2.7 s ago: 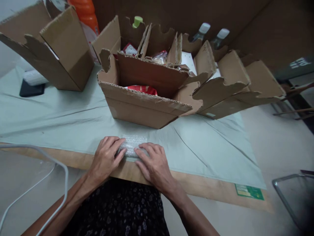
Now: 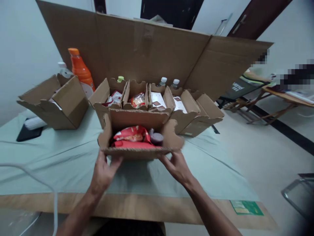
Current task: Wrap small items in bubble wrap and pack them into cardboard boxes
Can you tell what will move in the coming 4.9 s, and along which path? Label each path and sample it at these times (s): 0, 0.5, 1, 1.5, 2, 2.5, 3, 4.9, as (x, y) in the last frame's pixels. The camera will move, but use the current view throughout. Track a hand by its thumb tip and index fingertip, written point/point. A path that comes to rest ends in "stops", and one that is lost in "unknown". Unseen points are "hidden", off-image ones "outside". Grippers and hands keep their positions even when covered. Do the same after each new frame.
cardboard box with red snack bags: (139, 138) (146, 150) (67, 160) (60, 145) (63, 139) (65, 138) (71, 134) (67, 123)
cardboard box with red and white packets: (110, 98) (110, 98) (110, 98) (110, 98) (110, 104) (109, 108) (111, 106) (112, 105)
left hand: (119, 157)/(113, 146) (122, 168)/(110, 153) (68, 195)/(42, 185) (79, 189)/(39, 181) (84, 177)/(52, 169) (87, 165)/(34, 164) (90, 162)/(41, 161) (82, 143)/(27, 136)
right hand: (157, 154)/(157, 156) (162, 167)/(162, 159) (106, 154)/(105, 135) (90, 128)/(89, 115) (98, 131)/(96, 125) (95, 108)/(90, 96) (99, 105)/(100, 104) (103, 106)/(101, 109)

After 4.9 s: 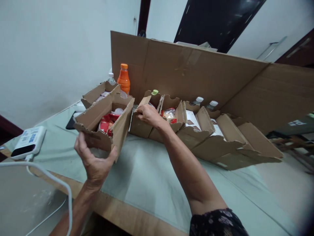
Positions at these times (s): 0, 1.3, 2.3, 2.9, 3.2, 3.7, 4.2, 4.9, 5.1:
cardboard box with red snack bags: (107, 125) (123, 102) (121, 110) stops
cardboard box with white and purple packs: (98, 94) (98, 94) (129, 181) (180, 153) (175, 152) stops
long bubble wrap strip: (80, 117) (80, 117) (80, 117) (80, 117) (80, 117) (86, 122) (132, 220) (162, 202) (180, 209)
left hand: (117, 146)/(84, 130) (107, 164)/(109, 155) (96, 193)/(89, 167) (147, 158)/(141, 138) (103, 140)/(104, 131) (81, 129)/(83, 127) (118, 219)/(112, 217) (151, 215)/(155, 178) (137, 215)/(137, 211)
right hand: (139, 115)/(135, 117) (109, 112)/(105, 101) (183, 184)/(183, 163) (180, 179)/(185, 170) (177, 189)/(180, 179) (187, 191)/(185, 186) (157, 205)/(145, 187) (175, 226)/(170, 226) (219, 215)/(226, 213)

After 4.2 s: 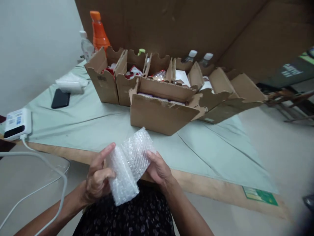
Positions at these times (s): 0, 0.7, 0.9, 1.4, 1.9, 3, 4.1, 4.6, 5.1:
long bubble wrap strip: (129, 164) (150, 144) (166, 148) (154, 150) (155, 150) (145, 148) (141, 148) (141, 148) (143, 152)
left hand: (118, 165)/(112, 164) (143, 157)/(146, 133) (133, 161)/(134, 160) (122, 141)/(122, 130) (148, 155)/(150, 142) (134, 142)/(132, 134) (125, 143)/(123, 130) (125, 143)/(121, 130) (125, 147)/(123, 147)
right hand: (147, 150)/(139, 143) (158, 156)/(153, 156) (197, 144)/(203, 142) (189, 156)/(189, 158) (175, 155)/(173, 154) (159, 153)/(154, 147) (157, 153)/(152, 150) (159, 147)/(163, 147) (163, 153)/(166, 155)

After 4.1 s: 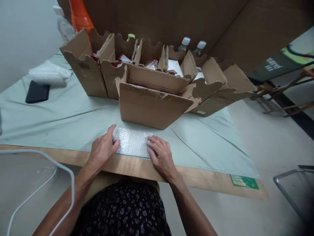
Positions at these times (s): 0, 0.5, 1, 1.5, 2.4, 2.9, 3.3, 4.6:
cardboard box with white and purple packs: (155, 98) (155, 98) (155, 98) (155, 98) (155, 98) (154, 102) (109, 108) (49, 125)
long bubble wrap strip: (133, 143) (133, 143) (134, 148) (163, 75) (166, 92) (157, 90) stops
left hand: (116, 139)/(113, 125) (116, 139)/(111, 126) (115, 144)/(114, 143) (138, 72)/(133, 72) (158, 80)/(144, 92) (135, 98)/(128, 88) (82, 116)/(69, 96) (43, 149)/(12, 134)
right hand: (149, 148)/(145, 145) (152, 142)/(156, 141) (155, 147)/(158, 150) (190, 79)/(194, 79) (184, 85)/(182, 88) (176, 111)/(183, 95) (143, 125)/(155, 97) (105, 112)/(105, 99)

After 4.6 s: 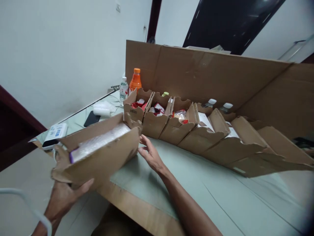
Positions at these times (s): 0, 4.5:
open cardboard box with notched flaps: (277, 152) (285, 194)
left hand: (88, 174)/(74, 154) (156, 174)/(155, 170)
right hand: (138, 150)/(139, 137) (287, 199)/(281, 195)

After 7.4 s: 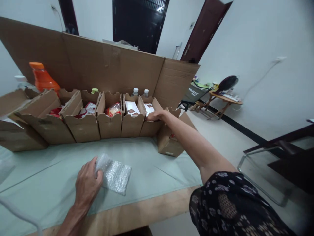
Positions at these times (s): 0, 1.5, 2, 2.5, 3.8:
folded bubble wrap sheet: (114, 174) (116, 165) (115, 166) (114, 166) (110, 159)
small bubble wrap piece: hidden hidden hidden (135, 113) (87, 161)
left hand: (97, 169)/(97, 158) (98, 170)/(93, 167) (97, 169)/(95, 167) (96, 171)/(94, 168) (92, 166)/(92, 162)
right hand: (142, 123)/(143, 121) (163, 127)/(160, 126) (128, 124)/(131, 123) (133, 103)/(138, 105) (110, 115)/(106, 118)

